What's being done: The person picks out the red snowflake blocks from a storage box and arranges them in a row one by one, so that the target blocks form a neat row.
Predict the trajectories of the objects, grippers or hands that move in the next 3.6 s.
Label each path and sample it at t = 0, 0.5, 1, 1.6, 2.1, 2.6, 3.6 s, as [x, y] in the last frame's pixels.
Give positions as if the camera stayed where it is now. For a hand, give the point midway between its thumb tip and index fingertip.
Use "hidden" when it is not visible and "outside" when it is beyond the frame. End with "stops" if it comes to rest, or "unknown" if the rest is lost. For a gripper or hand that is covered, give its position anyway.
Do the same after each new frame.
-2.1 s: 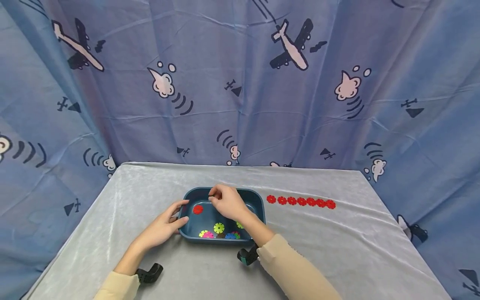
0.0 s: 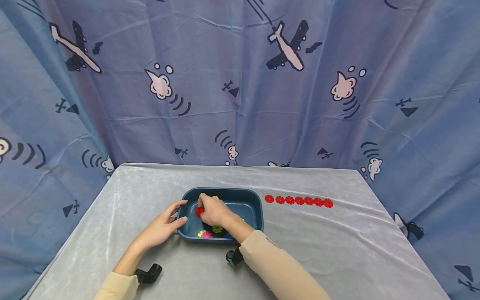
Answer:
red snowflake block: [199, 212] [205, 207] [223, 202] [259, 194] [292, 192] [322, 195] hidden
right hand: [210, 210] [214, 206] [233, 201] [269, 193] [303, 192] [333, 193] unknown

